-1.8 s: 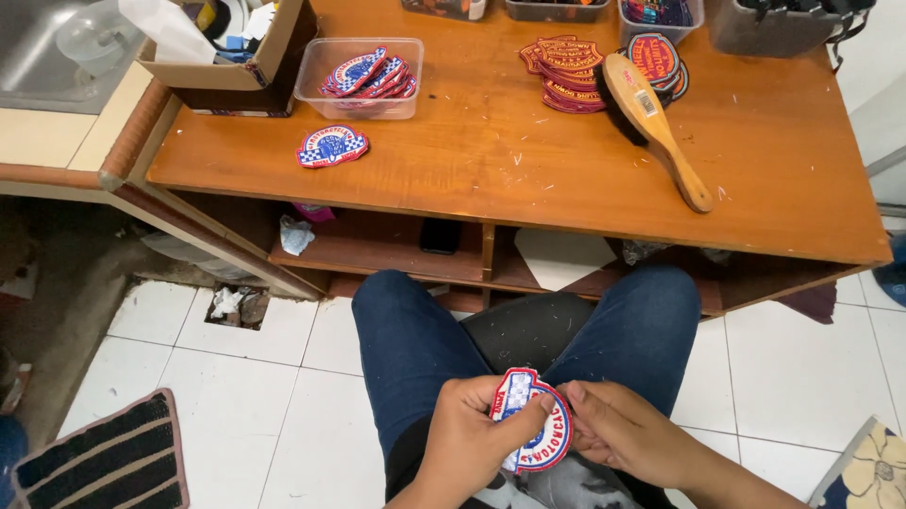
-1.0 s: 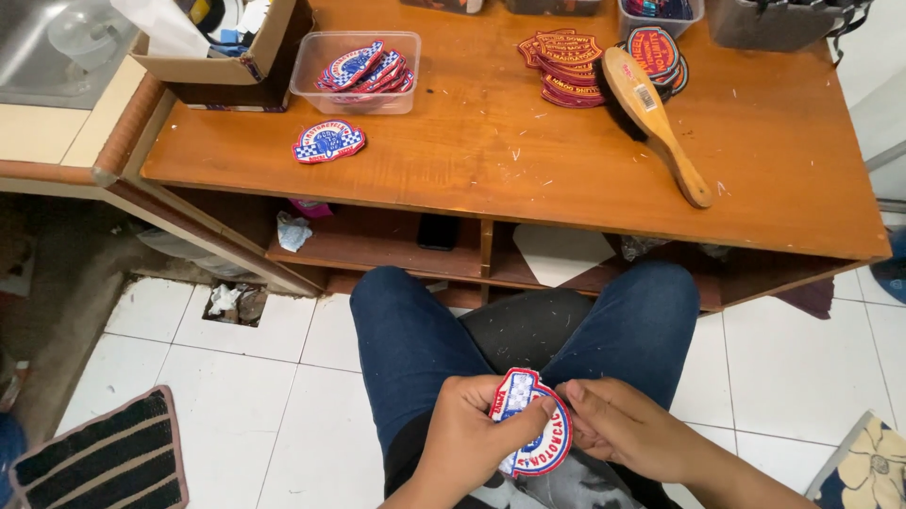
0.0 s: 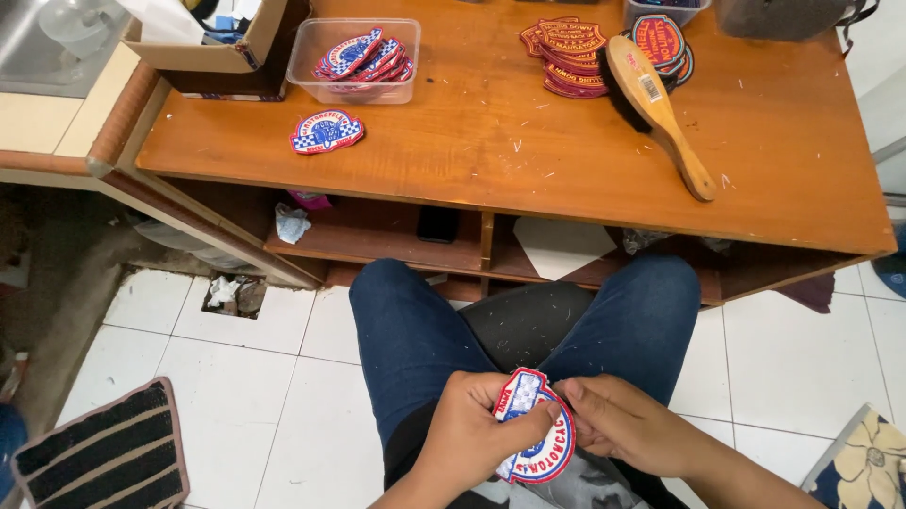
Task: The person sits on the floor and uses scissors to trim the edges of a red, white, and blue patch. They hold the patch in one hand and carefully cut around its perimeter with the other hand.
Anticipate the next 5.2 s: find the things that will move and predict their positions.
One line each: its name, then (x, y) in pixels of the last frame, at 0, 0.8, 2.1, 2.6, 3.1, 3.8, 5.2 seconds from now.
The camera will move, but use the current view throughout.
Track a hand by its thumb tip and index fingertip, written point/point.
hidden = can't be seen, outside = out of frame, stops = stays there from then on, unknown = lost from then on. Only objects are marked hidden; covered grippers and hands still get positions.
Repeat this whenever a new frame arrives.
small black thread scissors: hidden (562, 394) (559, 399) (559, 402) (559, 402) (560, 399) (604, 367)
left hand: (556, 410)/(535, 434) (554, 411)/(531, 435) (554, 418)/(522, 440) (554, 421)/(518, 443) (556, 423)/(529, 445) (556, 421)/(529, 442) (551, 415)/(537, 428)
right hand: (567, 384)/(588, 428) (566, 383)/(584, 430) (563, 392)/(585, 431) (561, 397)/(585, 435) (563, 394)/(586, 432) (562, 400)/(580, 438) (563, 376)/(562, 388)

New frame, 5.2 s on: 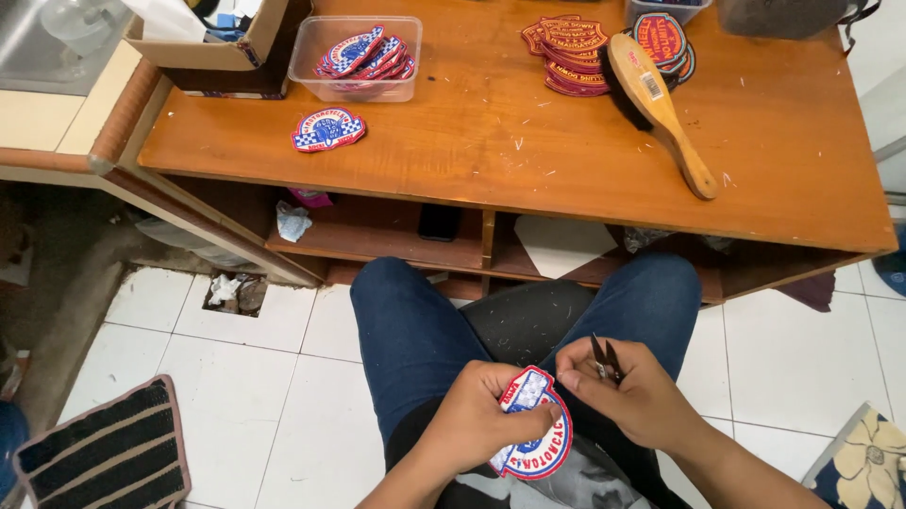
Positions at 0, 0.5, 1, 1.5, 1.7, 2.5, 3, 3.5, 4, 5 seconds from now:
red, white and blue motorcycle patch: (532, 423) (517, 408) (500, 350) (514, 364) (514, 367) (511, 373) (513, 368) (516, 367) (499, 359) (507, 369)
small black thread scissors: (607, 365) (607, 371) (601, 351) (575, 390) (575, 393) (572, 401) (609, 372) (620, 347) (599, 372) (572, 378)
left hand: (554, 412)/(540, 425) (544, 380)/(557, 367) (550, 365)/(556, 364) (567, 402)/(566, 399) (569, 404)/(565, 400) (564, 406)/(563, 406) (550, 393)/(557, 409) (547, 369)/(564, 370) (547, 372)/(552, 354) (556, 376)/(560, 382)
right hand: (566, 374)/(565, 386) (562, 376)/(558, 378) (588, 353)/(570, 378) (583, 375)/(597, 421) (580, 378)/(597, 425) (575, 390)/(589, 428) (570, 398)/(557, 367) (584, 346)/(570, 359) (620, 347)/(567, 383) (576, 364)/(563, 412)

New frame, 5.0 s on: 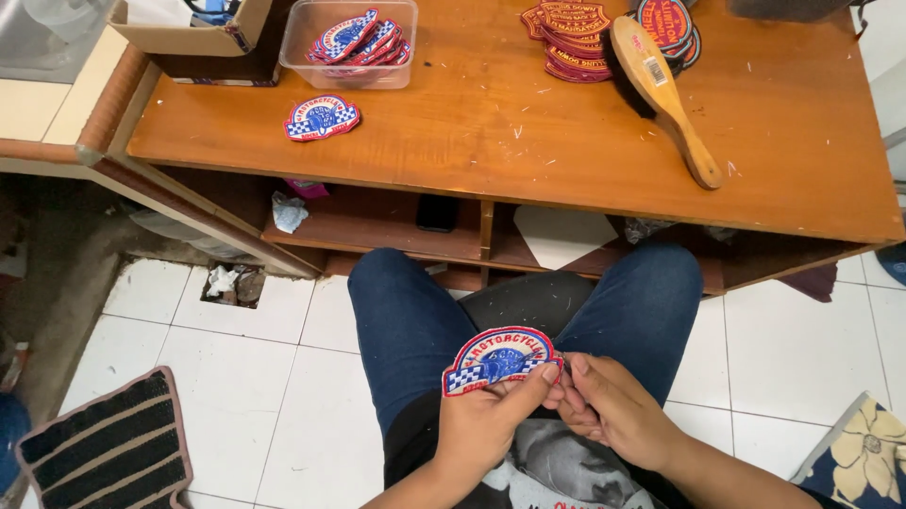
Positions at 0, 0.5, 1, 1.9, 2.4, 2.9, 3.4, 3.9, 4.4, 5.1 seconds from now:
right hand: (573, 357)/(559, 404) (575, 354)/(579, 407) (569, 360)/(585, 408) (566, 362)/(587, 408) (566, 364)/(587, 407) (567, 370)/(593, 415) (565, 373)/(594, 413) (566, 371)/(592, 414) (564, 370)/(594, 409) (571, 355)/(590, 397)

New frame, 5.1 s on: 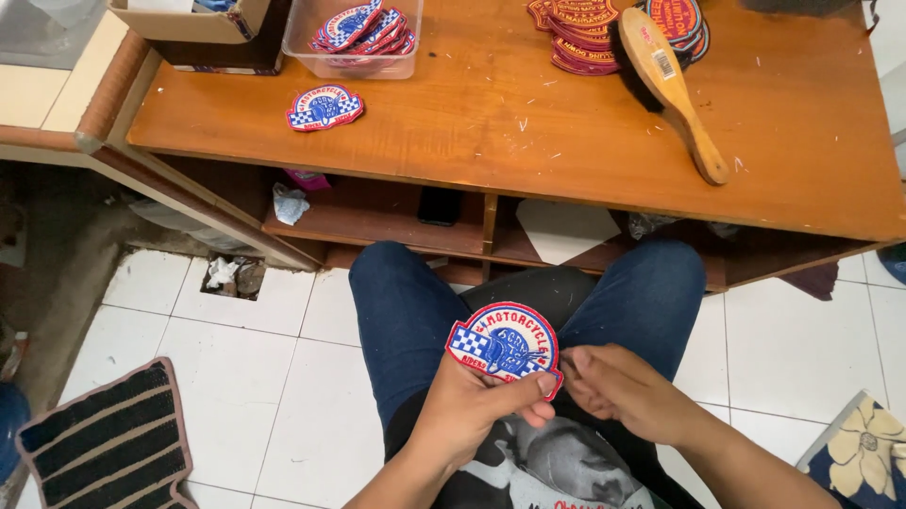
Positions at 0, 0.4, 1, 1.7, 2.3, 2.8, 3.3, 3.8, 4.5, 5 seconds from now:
right hand: (576, 350)/(594, 393) (563, 376)/(560, 373) (580, 357)/(575, 362) (580, 391)/(566, 396) (581, 370)/(562, 398) (581, 372)/(583, 402) (582, 379)/(581, 405) (585, 383)/(574, 404) (580, 376)/(590, 402) (582, 381)/(587, 404)

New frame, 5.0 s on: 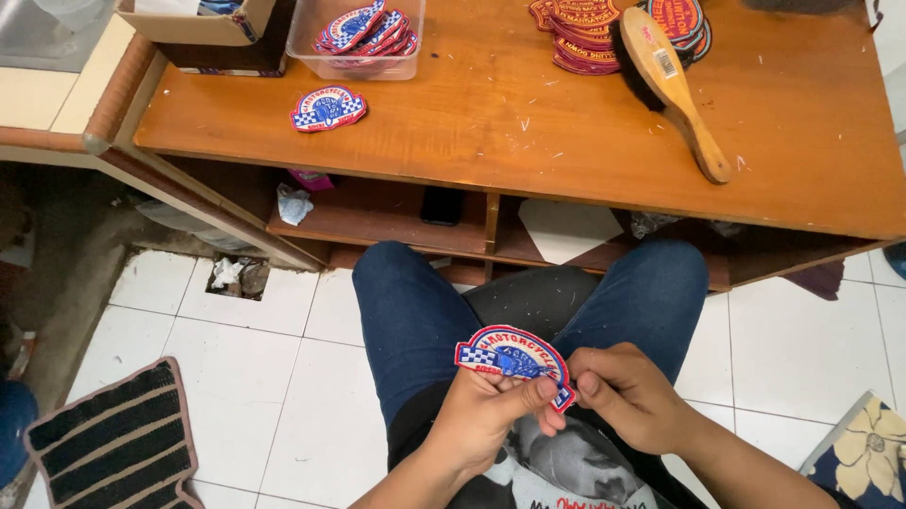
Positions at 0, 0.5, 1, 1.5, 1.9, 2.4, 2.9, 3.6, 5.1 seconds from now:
red, white and blue motorcycle patch: (515, 362) (514, 359) (513, 342) (513, 319) (511, 259) (499, 133) (476, 103) (485, 110) (493, 123)
small black thread scissors: hidden hidden (615, 346) (608, 311) (599, 271) (586, 140) (554, 128) (543, 143) (544, 136)
left hand: (560, 381)/(556, 387) (556, 376)/(559, 384) (534, 346)/(552, 342) (539, 323)/(544, 323) (519, 263)/(539, 273) (531, 130)/(527, 136) (513, 102)/(509, 99) (519, 100)/(520, 108) (528, 109)/(524, 114)
right hand: (583, 380)/(588, 404) (588, 372)/(568, 396) (565, 347)/(566, 342) (587, 310)/(563, 311) (569, 274)/(561, 279) (558, 141)/(554, 143) (560, 107)/(528, 125) (546, 116)/(524, 152) (546, 103)/(532, 151)

